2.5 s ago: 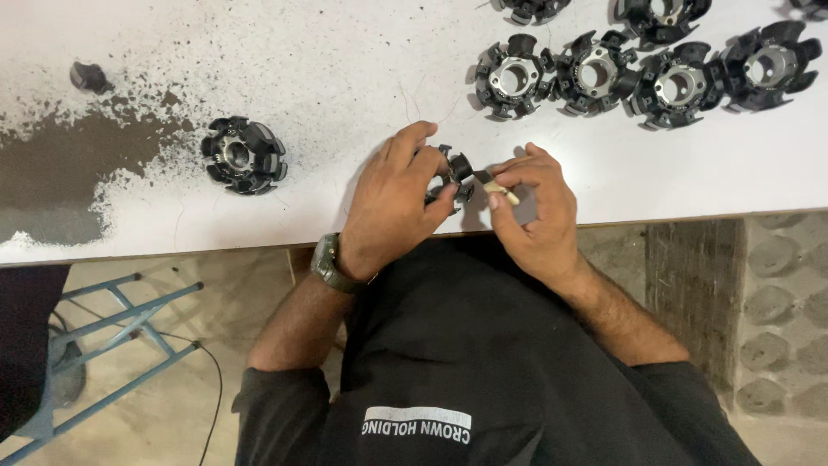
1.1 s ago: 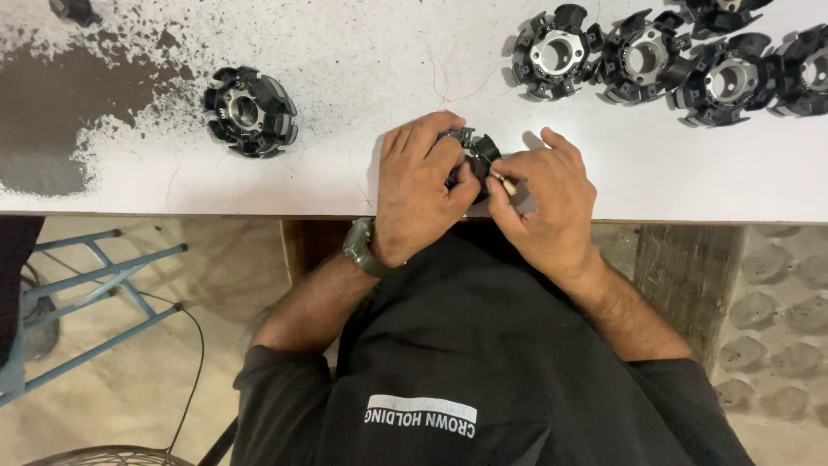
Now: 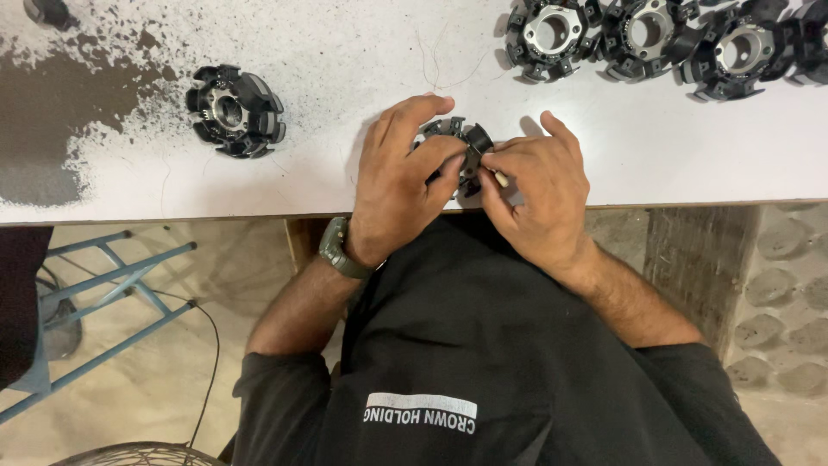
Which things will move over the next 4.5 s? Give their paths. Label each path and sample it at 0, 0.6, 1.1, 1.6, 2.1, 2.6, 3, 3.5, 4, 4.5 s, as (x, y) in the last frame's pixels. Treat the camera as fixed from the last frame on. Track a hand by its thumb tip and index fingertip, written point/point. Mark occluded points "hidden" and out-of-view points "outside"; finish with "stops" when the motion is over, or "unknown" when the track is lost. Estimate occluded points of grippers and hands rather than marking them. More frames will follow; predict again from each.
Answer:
small blade with cream taped handle: (498, 176) (497, 179) (499, 180) (493, 177) (497, 176) (502, 177) (508, 174) (500, 164) stops
left hand: (456, 160)/(458, 147) (445, 159)/(448, 152) (446, 164)/(447, 156) (455, 170)/(452, 164) (458, 154)/(450, 149) (457, 159)/(452, 149) (435, 149)/(425, 142) (450, 152)/(443, 141) (438, 147)/(442, 131) (448, 155)/(452, 137)

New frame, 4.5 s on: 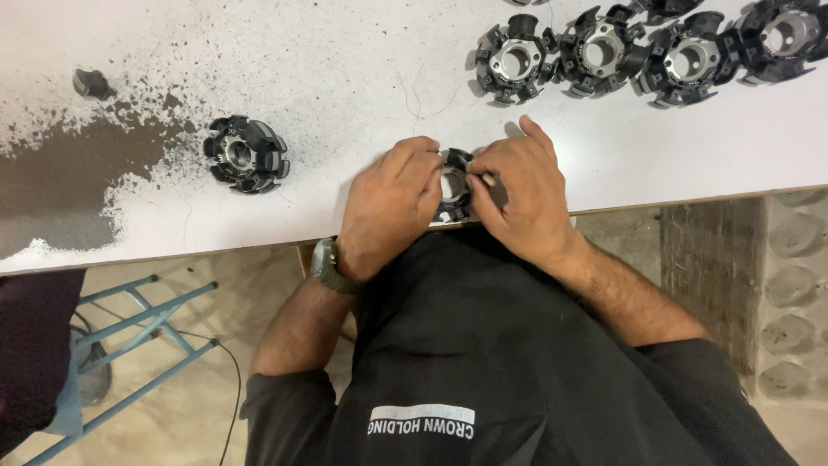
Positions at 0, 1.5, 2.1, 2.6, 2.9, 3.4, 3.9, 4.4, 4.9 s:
small blade with cream taped handle: (486, 179) (486, 191) (482, 194) (482, 196) (480, 202) (477, 203) (540, 170) (604, 135) (566, 171)
black stator with metal hub: (450, 185) (450, 186) (446, 189) (449, 191) (449, 191) (447, 191) (451, 192) (577, 138) (581, 121)
black stator with metal hub: (242, 154) (242, 154) (242, 154) (242, 154) (242, 154) (242, 154) (242, 154) (250, 148) (438, 183)
left hand: (437, 177)/(439, 161) (433, 173)/(431, 163) (425, 179)/(424, 169) (431, 181)/(433, 166) (431, 181)/(432, 169) (421, 190)/(423, 183) (431, 198)/(430, 190) (292, 172)/(223, 84) (474, 216)/(451, 148)
right hand: (473, 178)/(476, 167) (470, 189)/(476, 178) (465, 191)/(469, 180) (465, 195)/(470, 185) (463, 200)/(467, 192) (462, 198)/(466, 189) (470, 190)/(466, 184) (597, 137)/(605, 133) (562, 171)/(577, 163)

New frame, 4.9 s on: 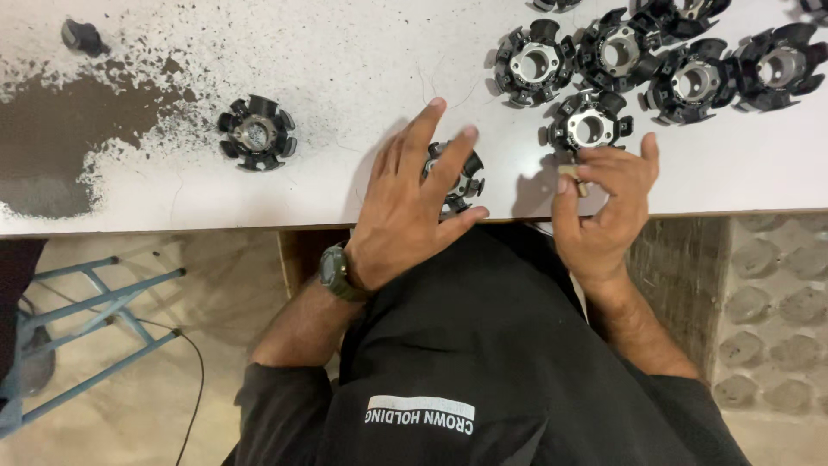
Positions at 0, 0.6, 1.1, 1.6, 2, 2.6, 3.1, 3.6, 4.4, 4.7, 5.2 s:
small blade with cream taped handle: (572, 176) (490, 184) (491, 180) (487, 192) (483, 191) (486, 189) (482, 190) (488, 180) (491, 170) (480, 192) (482, 188)
left hand: (479, 214)/(466, 143) (447, 181)/(442, 170) (447, 179)/(445, 166) (451, 184)/(446, 167) (446, 184)/(445, 171) (449, 176)/(441, 173) (448, 174)/(442, 170) (446, 171)/(436, 153) (439, 175)/(442, 161) (435, 168)/(436, 155) (433, 173)/(432, 161)
right hand: (567, 176)/(583, 169) (477, 179)/(480, 169) (476, 178)/(479, 168) (476, 189)/(480, 178) (474, 186)/(478, 175) (475, 186)/(479, 177) (475, 186)/(475, 178) (476, 177)/(482, 168) (477, 173)/(482, 161) (469, 191)/(470, 179) (468, 185)/(470, 173)

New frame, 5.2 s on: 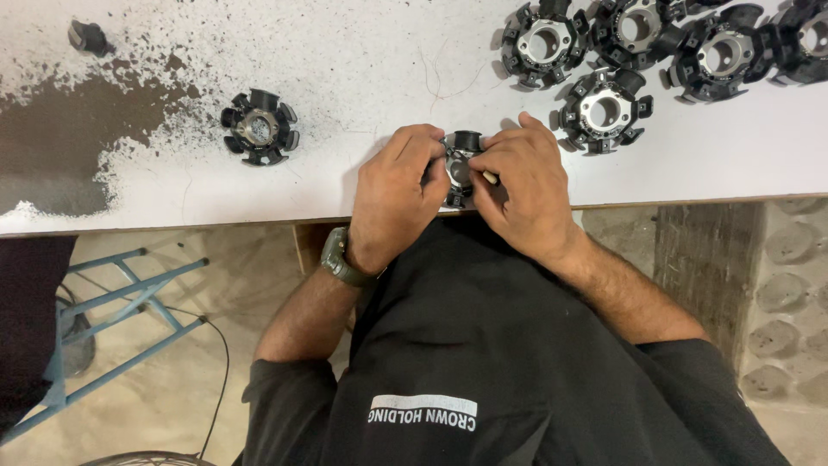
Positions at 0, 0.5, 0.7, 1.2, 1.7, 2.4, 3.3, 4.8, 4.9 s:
small blade with cream taped handle: (489, 177) (497, 169) (501, 165) (482, 166) (485, 176) (470, 196) (472, 191) (477, 173) (476, 189)
black stator with metal hub: (459, 170) (460, 169) (473, 161) (482, 107) (474, 72) stops
black stator with metal hub: (259, 127) (259, 127) (259, 127) (330, 143) (431, 174) (431, 178) (434, 176) (440, 182) (442, 184)
left hand: (439, 163)/(437, 151) (439, 171)/(439, 161) (419, 196)/(417, 181) (377, 168)/(297, 81) (445, 189)/(437, 163) (430, 184)/(423, 173) (435, 180)/(426, 175) (430, 177)/(431, 161) (427, 174)/(427, 160)
right hand: (476, 175)/(476, 162) (475, 172)/(474, 164) (487, 158)/(487, 149) (467, 160)/(467, 153) (483, 181)/(489, 169) (458, 191)/(457, 181) (460, 189)/(461, 179) (465, 174)/(466, 164) (464, 184)/(465, 174)

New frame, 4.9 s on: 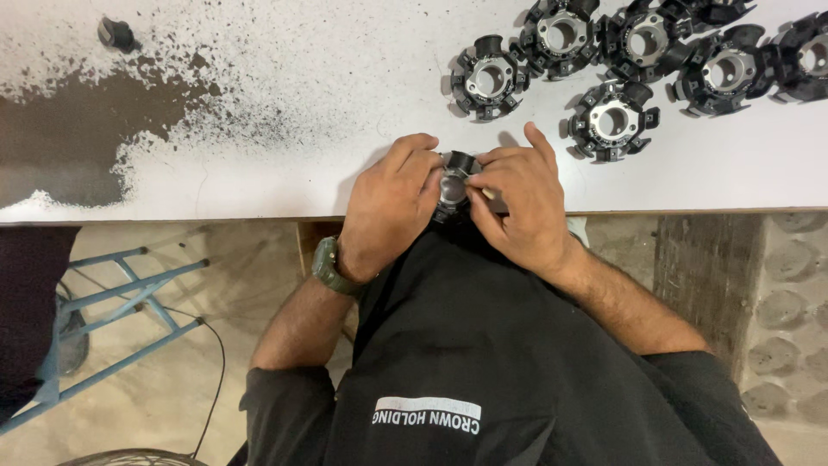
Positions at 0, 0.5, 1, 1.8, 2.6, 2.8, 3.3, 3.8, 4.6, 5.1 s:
small blade with cream taped handle: (486, 193) (485, 194) (481, 203) (487, 206) (496, 185) (498, 180) (503, 167) stops
black stator with metal hub: (613, 122) (613, 122) (613, 122) (613, 122) (613, 122) (613, 122) (613, 122) (693, 123) (784, 94) outside
black stator with metal hub: (489, 79) (489, 79) (489, 79) (489, 79) (489, 79) (489, 79) (489, 79) (477, 82) (635, 51) hidden
black stator with metal hub: (453, 186) (454, 187) (459, 187) (457, 187) (455, 187) (450, 185) (452, 164) (474, 74) (632, 44) hidden
black stator with metal hub: (560, 38) (560, 38) (560, 38) (560, 38) (560, 38) (560, 38) (560, 38) (560, 38) (560, 38) (631, 70)
black stator with metal hub: (644, 43) (644, 43) (644, 43) (644, 43) (644, 43) (644, 43) (644, 43) (644, 43) (629, 61) (686, 113)
black stator with metal hub: (727, 71) (727, 71) (727, 71) (727, 71) (727, 71) (727, 71) (727, 71) (727, 71) (764, 100) outside
black stator with metal hub: (811, 60) (811, 60) (811, 60) (811, 60) (811, 60) (811, 60) (811, 60) (811, 60) (811, 60) outside
left hand: (440, 176)/(440, 162) (434, 182)/(430, 171) (441, 177)/(436, 171) (439, 178)/(435, 167) (429, 190)/(430, 176) (428, 187)/(429, 169) (479, 197)/(462, 107) (493, 115)/(487, 13) (627, 103)/outside (677, 158)/(754, 58)
right hand: (475, 188)/(476, 177) (472, 193)/(473, 183) (473, 202)/(477, 197) (470, 198)/(473, 190) (463, 192)/(463, 185) (459, 187)/(458, 179) (528, 169)/(548, 156) (633, 149)/(671, 132) (690, 117)/(748, 107) (786, 121)/outside

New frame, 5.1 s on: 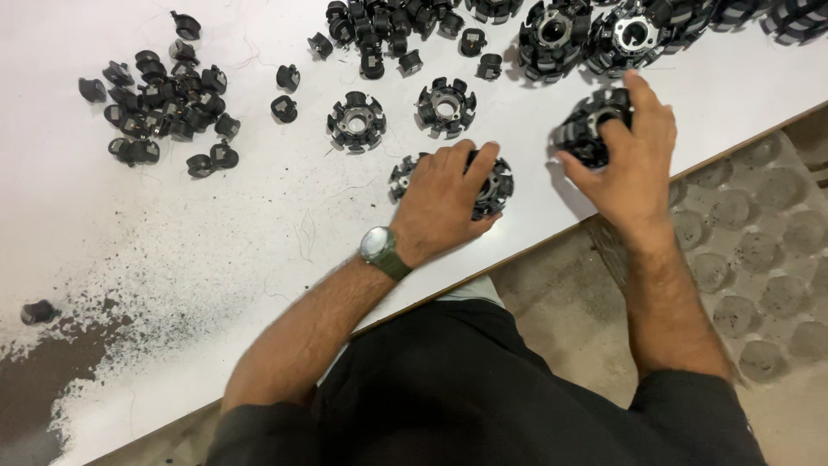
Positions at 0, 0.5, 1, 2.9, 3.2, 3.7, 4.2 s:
small blade with cream taped handle: (384, 276) (384, 276) (384, 276) (384, 276) (389, 271) (399, 224) (275, 115)
black stator with metal hub: (603, 127) (671, 80) (671, 80) hidden hidden hidden hidden
black stator with metal hub: (419, 183) (474, 155) (556, 147) hidden hidden hidden hidden
black stator with metal hub: (481, 188) (534, 156) (550, 155) hidden hidden hidden hidden
black stator with metal hub: (594, 133) (665, 93) (665, 93) hidden hidden hidden hidden
black stator with metal hub: (583, 138) (658, 104) (658, 104) hidden hidden hidden hidden
black stator with metal hub: (446, 107) (446, 107) (451, 85) hidden hidden hidden hidden
left hand: (499, 217)/(495, 143) (488, 194)/(486, 130) (481, 110)/(455, 63) (436, 150)/(438, 127) (251, 253)/(249, 239) (318, 123)/(267, 70) (289, 159)/(272, 144)
right hand: (562, 158)/(598, 134) (524, 197)/(555, 124) (536, 180)/(563, 114) (626, 114)/(650, 92) (421, 287)/(411, 261) (410, 226)/(406, 220) (282, 107)/(271, 96)

